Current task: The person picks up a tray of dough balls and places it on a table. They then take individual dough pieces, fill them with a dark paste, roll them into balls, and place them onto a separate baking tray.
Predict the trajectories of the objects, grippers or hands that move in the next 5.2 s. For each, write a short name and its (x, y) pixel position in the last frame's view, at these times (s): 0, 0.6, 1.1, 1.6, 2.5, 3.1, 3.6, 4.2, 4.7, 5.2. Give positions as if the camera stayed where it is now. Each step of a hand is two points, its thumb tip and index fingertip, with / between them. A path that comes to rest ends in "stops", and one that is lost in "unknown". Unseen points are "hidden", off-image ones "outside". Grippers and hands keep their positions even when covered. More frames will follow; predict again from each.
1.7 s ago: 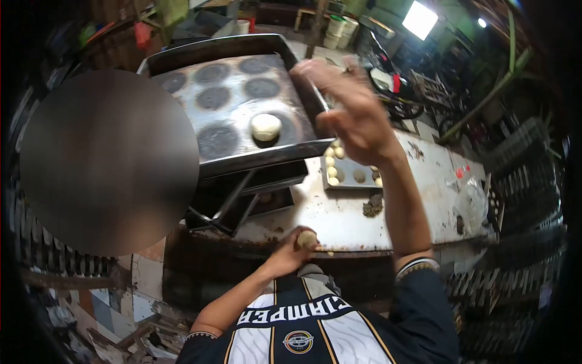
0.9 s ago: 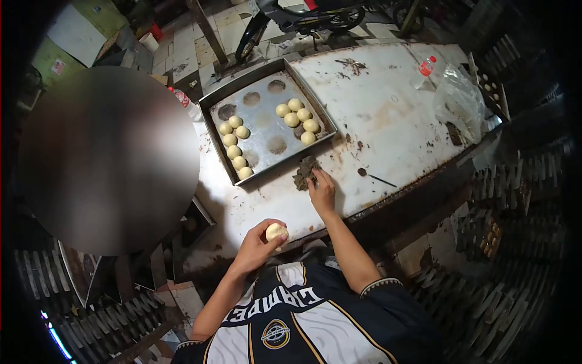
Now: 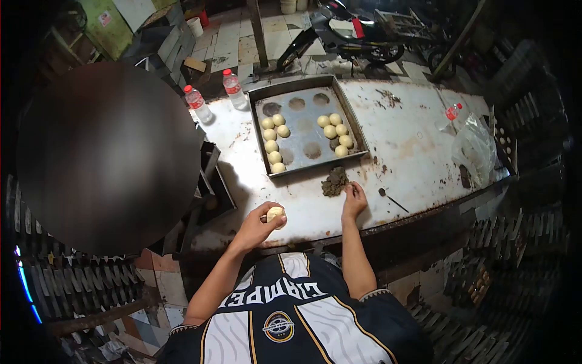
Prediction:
pale dough ball: (275, 215) (240, 205) (224, 236) (242, 228) hidden hidden (133, 127) hidden hidden hidden
pale dough ball: (341, 151) (341, 151) (341, 151) (341, 151) (346, 150) (252, 245) (231, 258) (243, 234) (312, 226) (295, 208)
left hand: (284, 217)/(282, 210) (238, 215)/(246, 200) (202, 239)/(218, 226) (238, 239)/(246, 212) (348, 150)/(340, 148) (246, 242)/(245, 235) (232, 261)/(236, 255) (259, 246)/(259, 234) (322, 231)/(320, 218) (303, 204)/(301, 200)
right hand: (349, 185)/(351, 182) (239, 218)/(234, 210) (214, 247)/(224, 226) (235, 230)/(237, 221) (304, 212)/(306, 207) (336, 211)/(338, 210) (130, 123)/(120, 120) (231, 229)/(226, 220) (335, 182)/(340, 173) (342, 178)/(342, 169)

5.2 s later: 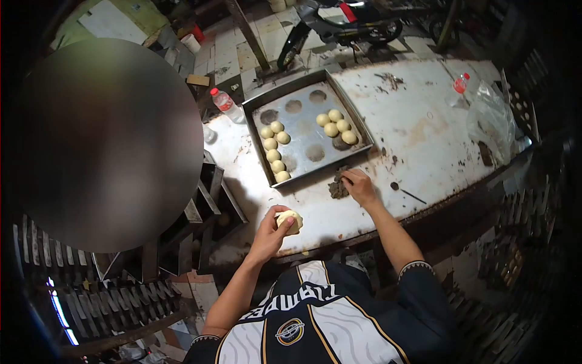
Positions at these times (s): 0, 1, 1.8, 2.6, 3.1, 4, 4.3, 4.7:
pale dough ball: (288, 222) (242, 235) (214, 256) (325, 223) (253, 217) (99, 188) (113, 200) (113, 200)
pale dough ball: (282, 177) (282, 177) (282, 177) (282, 177) (262, 205) (217, 272) (211, 283) (224, 269)
left hand: (294, 218)/(295, 212) (231, 232)/(245, 225) (205, 269)/(197, 251) (285, 194)/(284, 183) (288, 168)/(283, 164) (224, 276)/(224, 264) (218, 285)/(218, 277) (229, 271)/(229, 264)
right hand: (345, 178)/(343, 170) (232, 244)/(226, 237) (211, 283)/(192, 268) (319, 222)/(320, 213) (314, 239)/(311, 233) (92, 209)/(91, 199) (66, 171)/(64, 165) (262, 236)/(253, 222)

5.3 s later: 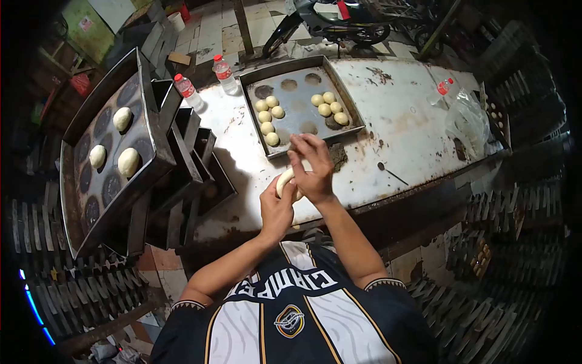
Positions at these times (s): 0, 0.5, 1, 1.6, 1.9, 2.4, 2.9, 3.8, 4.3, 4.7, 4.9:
pale dough ball: (286, 181) (267, 184) (236, 213) (302, 188) (310, 187) hidden hidden (105, 192) stops
pale dough ball: (272, 138) (272, 138) (272, 138) (272, 138) (271, 136) (285, 155) (240, 232) (227, 219) (292, 208) (301, 198) (289, 195)
left hand: (291, 182)/(294, 176) (280, 196)/(274, 172) (232, 220)/(229, 200) (293, 186)/(294, 177) (282, 143)/(280, 130) (286, 151)/(283, 142) (233, 241)/(227, 224) (216, 230)/(215, 214) (309, 210)/(308, 203) (321, 192)/(319, 186) (306, 189)/(304, 180)
right hand: (292, 154)/(294, 137) (279, 210)/(269, 188) (243, 234)/(241, 209) (303, 193)/(307, 179) (309, 186)/(310, 178) (323, 199)/(323, 195) (273, 145)/(275, 141) (123, 212)/(108, 163) (333, 173)/(340, 166) (335, 165)/(339, 161) (336, 168)/(339, 160)

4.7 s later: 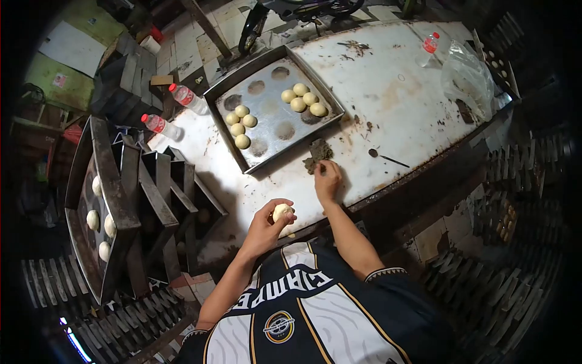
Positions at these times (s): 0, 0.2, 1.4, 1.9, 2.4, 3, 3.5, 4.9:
pale dough ball: (282, 214) (266, 215) (186, 254) (176, 272) (224, 229) hidden hidden (85, 190)
pale dough ball: (242, 141) (242, 141) (242, 141) (242, 141) (242, 141) (235, 129) (236, 215) (249, 257)
left hand: (291, 212)/(291, 204) (274, 212)/(273, 201) (206, 259)/(201, 233) (194, 270)/(171, 252) (235, 218)/(241, 210) (246, 141)/(244, 135) (243, 219)/(237, 209) (253, 260)/(259, 252)
right hand: (319, 166)/(322, 160) (318, 170)/(320, 160) (206, 270)/(193, 255) (199, 284)/(173, 274) (240, 227)/(244, 208) (300, 208)/(301, 203) (300, 205)/(301, 201) (241, 212)/(237, 203)

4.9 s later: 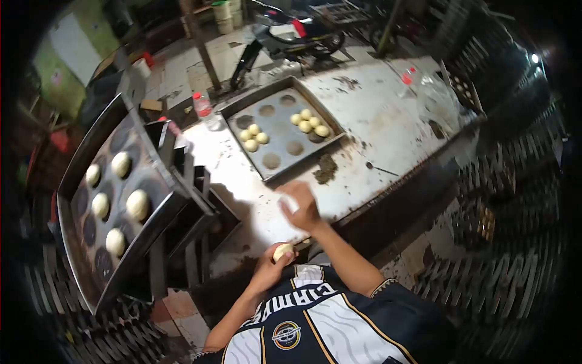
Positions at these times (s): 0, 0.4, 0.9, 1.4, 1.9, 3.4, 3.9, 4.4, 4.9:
pale dough ball: (283, 252) (309, 207) (292, 208) (301, 197) (268, 220) (297, 199) hidden hidden hidden
pale dough ball: (322, 131) (322, 131) (322, 131) (322, 131) (322, 131) (322, 131) (320, 130) (309, 149) (256, 262)
left hand: (290, 252)/(292, 246) (316, 209)/(314, 202) (293, 204)/(294, 202) (313, 196)/(309, 193) (270, 215)/(275, 210) (302, 200)/(299, 190) (318, 126)/(310, 134) (306, 147)/(300, 148) (263, 266)/(249, 260)
right hand: (284, 201)/(282, 192) (328, 162)/(329, 153) (334, 163)/(334, 156) (326, 161)/(326, 157) (268, 187)/(266, 180) (308, 202)/(305, 188) (308, 230)/(307, 224) (314, 200)/(316, 197) (181, 106)/(177, 95)

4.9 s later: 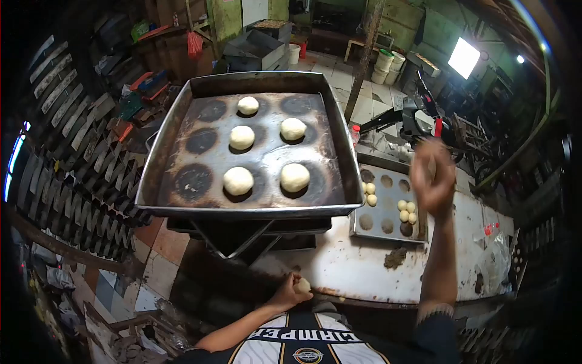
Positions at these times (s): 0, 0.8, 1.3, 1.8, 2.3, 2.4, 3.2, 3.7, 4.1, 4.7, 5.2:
pale dough ball: (302, 286) (332, 283) (381, 284) (372, 269) (386, 264) (387, 265) (359, 285) (368, 276) (368, 289) (353, 286) (298, 243)
pale dough ball: (372, 199) (372, 199) (372, 199) (372, 199) (372, 199) (372, 199) (372, 199) (372, 199) (372, 199) (376, 197) (322, 287)
left hand: (311, 294)/(302, 281) (344, 290)/(342, 284) (395, 287)/(393, 283) (385, 270)/(383, 266) (399, 266)/(397, 263) (400, 262)/(400, 261) (366, 285)/(376, 276) (385, 287)/(389, 267) (379, 261)/(376, 253) (381, 201)/(380, 196) (322, 289)/(323, 281)
right hand: (414, 163)/(420, 154) (341, 262)/(345, 255) (405, 252)/(407, 247) (407, 257)/(410, 249) (413, 250)/(421, 243) (414, 249)/(424, 242) (377, 293)/(383, 285) (378, 285)/(385, 278) (370, 285)/(377, 278) (358, 280)/(360, 274) (388, 268)/(388, 270)

